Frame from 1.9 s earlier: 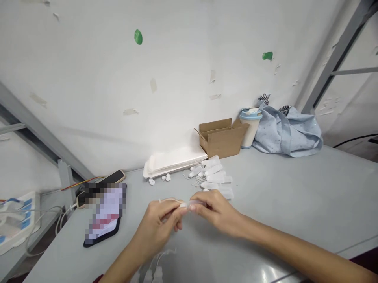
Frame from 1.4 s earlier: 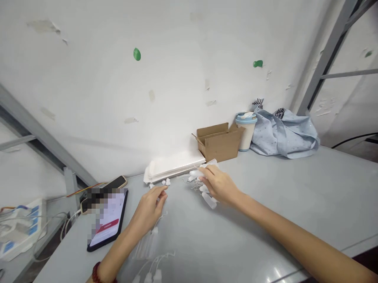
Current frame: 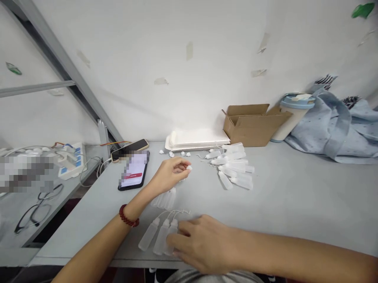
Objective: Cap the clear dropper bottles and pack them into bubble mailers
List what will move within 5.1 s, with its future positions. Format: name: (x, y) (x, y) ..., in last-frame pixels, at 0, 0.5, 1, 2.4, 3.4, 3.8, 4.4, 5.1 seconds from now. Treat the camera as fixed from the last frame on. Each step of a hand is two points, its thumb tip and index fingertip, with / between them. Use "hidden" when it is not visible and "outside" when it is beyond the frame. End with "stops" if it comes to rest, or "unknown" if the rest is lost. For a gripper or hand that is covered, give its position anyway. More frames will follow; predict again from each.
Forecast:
clear dropper bottle: (171, 238) (181, 226) (213, 177) (218, 187) (223, 190) (218, 185) (219, 182) (216, 182)
small white bottle cap: (189, 167) (191, 172) (194, 170) (203, 183) (207, 189) (203, 185) (204, 183) (199, 181)
left hand: (191, 170)/(192, 167) (193, 173)/(194, 170) (194, 170)/(196, 169) (206, 185)/(207, 182) (208, 188)/(204, 203) (207, 186)/(202, 200) (207, 182)/(202, 196) (207, 185)/(206, 196)
right hand: (174, 259)/(174, 247) (179, 246)/(184, 238) (212, 189)/(214, 192) (213, 183)/(220, 184) (213, 184)/(217, 185) (212, 184)/(213, 188) (210, 188)/(209, 185) (209, 181)/(208, 186)

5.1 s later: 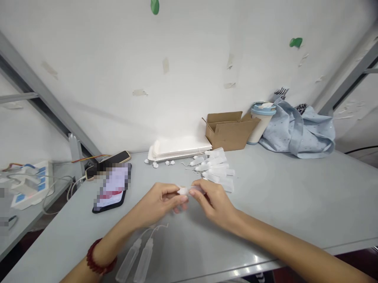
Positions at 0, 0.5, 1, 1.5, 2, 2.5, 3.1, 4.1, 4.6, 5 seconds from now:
clear dropper bottle: (193, 192) (193, 198) (195, 195) (220, 160) (223, 159) hidden hidden hidden hidden hidden
clear dropper bottle: (144, 262) (144, 262) (144, 262) (144, 262) (144, 262) (144, 262) (147, 263) (195, 193) stops
small white bottle cap: (182, 191) (185, 201) (185, 196) (208, 155) hidden hidden hidden hidden hidden hidden
small white bottle cap: hidden hidden hidden hidden hidden (160, 169) (167, 166) (181, 185) (186, 188) (187, 190)
left hand: (189, 195)/(189, 206) (186, 203)/(182, 212) (188, 200)/(185, 206) (139, 166)/(145, 160) (147, 169)/(152, 166) (161, 169)/(164, 171) (165, 169)/(169, 164) (184, 187)/(183, 184) (187, 189)/(186, 187) (188, 186)/(184, 197)
right hand: (192, 190)/(191, 195) (190, 191)/(200, 204) (188, 193)/(195, 203) (214, 158)/(208, 153) (220, 156)/(218, 151) (176, 242)/(166, 234) (145, 253)/(166, 266) (186, 196)/(192, 196) (189, 190)/(192, 191) (189, 192)/(194, 195)

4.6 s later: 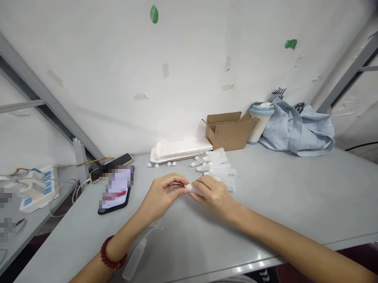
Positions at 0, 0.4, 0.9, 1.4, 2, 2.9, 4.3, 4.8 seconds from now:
clear dropper bottle: (198, 189) (197, 192) (196, 193) (195, 195) (196, 188) (197, 191) (214, 163) hidden
small white bottle cap: (188, 187) (189, 189) (188, 191) (186, 192) (186, 185) (189, 191) (204, 160) hidden
small white bottle cap: (149, 164) (149, 164) (149, 164) (149, 164) (149, 164) (149, 164) (154, 166) (162, 178)
left hand: (189, 189)/(188, 186) (190, 186)/(187, 196) (188, 189)/(189, 197) (189, 192)/(192, 200) (188, 188)/(190, 191) (191, 186)/(186, 204) (150, 171)/(158, 168) (164, 178)/(167, 177)
right hand: (192, 189)/(194, 190) (192, 191)/(196, 194) (190, 196)/(194, 192) (191, 185)/(197, 207) (193, 179)/(200, 194) (195, 186)/(195, 194) (211, 163)/(206, 159) (186, 215)/(181, 214)

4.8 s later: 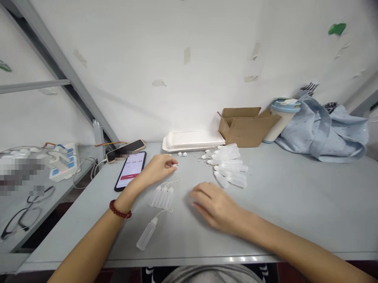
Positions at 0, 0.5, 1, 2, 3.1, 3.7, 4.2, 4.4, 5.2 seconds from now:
clear dropper bottle: (146, 234) (147, 234) (196, 211) (204, 187) (210, 183) (210, 181) (208, 175) (205, 177) (208, 175)
small white bottle cap: (175, 165) (181, 167) (186, 167) (201, 174) (204, 175) (204, 176) (203, 174) (203, 177) (206, 175)
left hand: (176, 166)/(178, 166) (185, 169)/(185, 169) (191, 170)/(189, 169) (199, 175)/(197, 174) (201, 180)/(200, 174) (203, 185)/(203, 188) (201, 177)/(201, 177) (202, 174)/(199, 186) (202, 177)/(200, 186)
right hand: (196, 203)/(191, 201) (127, 270)/(143, 239) (183, 225)/(192, 220) (209, 192)/(210, 192) (213, 183)/(214, 180) (212, 180)/(214, 180) (211, 169)/(209, 173) (209, 176)/(204, 174) (213, 168)/(209, 175)

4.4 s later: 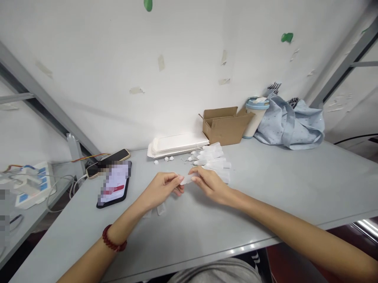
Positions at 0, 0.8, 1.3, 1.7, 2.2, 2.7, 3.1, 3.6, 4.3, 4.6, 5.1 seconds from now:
clear dropper bottle: (189, 179) (192, 177) (192, 181) (219, 144) (214, 159) hidden hidden hidden hidden hidden hidden
clear dropper bottle: (161, 209) (161, 209) (161, 209) (161, 209) (161, 209) (161, 209) (158, 201) (158, 198) (184, 184) (188, 185) (193, 182)
small white bottle cap: (181, 181) (184, 179) (185, 184) (208, 141) hidden hidden hidden hidden hidden hidden hidden
small white bottle cap: (156, 162) (156, 162) (156, 162) (156, 162) (156, 162) (158, 164) (158, 169) (157, 168) (174, 172) (179, 178) (183, 180)
left hand: (186, 176)/(184, 189) (186, 180)/(185, 189) (188, 187)/(183, 193) (166, 167)/(168, 167) (152, 165)/(157, 162) (157, 167)/(162, 165) (159, 170)/(163, 170) (157, 169)/(162, 167) (176, 174)/(177, 170) (181, 177)/(181, 176) (186, 180)/(184, 177)
right hand: (193, 178)/(190, 177) (196, 170)/(193, 177) (193, 172)/(197, 182) (223, 142)/(221, 143) (210, 157)/(207, 154) (195, 187)/(193, 191) (157, 207)/(165, 203) (156, 202)/(162, 200) (184, 183)/(181, 183) (186, 180)/(184, 187) (187, 186)/(187, 179)

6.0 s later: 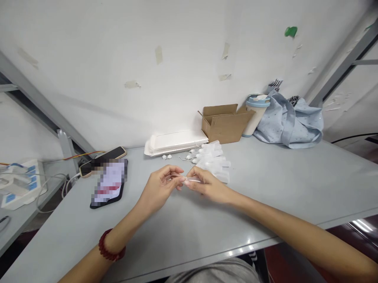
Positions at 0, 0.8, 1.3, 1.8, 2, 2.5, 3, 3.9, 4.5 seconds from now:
left hand: (185, 176)/(183, 174) (188, 182)/(187, 179) (188, 181)/(191, 180) (189, 183)/(191, 187) (189, 179)/(187, 187) (189, 187)/(191, 182) (187, 184)/(184, 197) (185, 185)/(181, 193) (188, 188)/(181, 196)
right hand: (184, 182)/(190, 183) (188, 176)/(199, 182) (188, 178)/(193, 183) (189, 180)/(194, 185) (190, 178)/(193, 185) (190, 175)/(197, 182) (188, 174)/(196, 180) (187, 175)/(194, 181) (186, 177)/(205, 182)

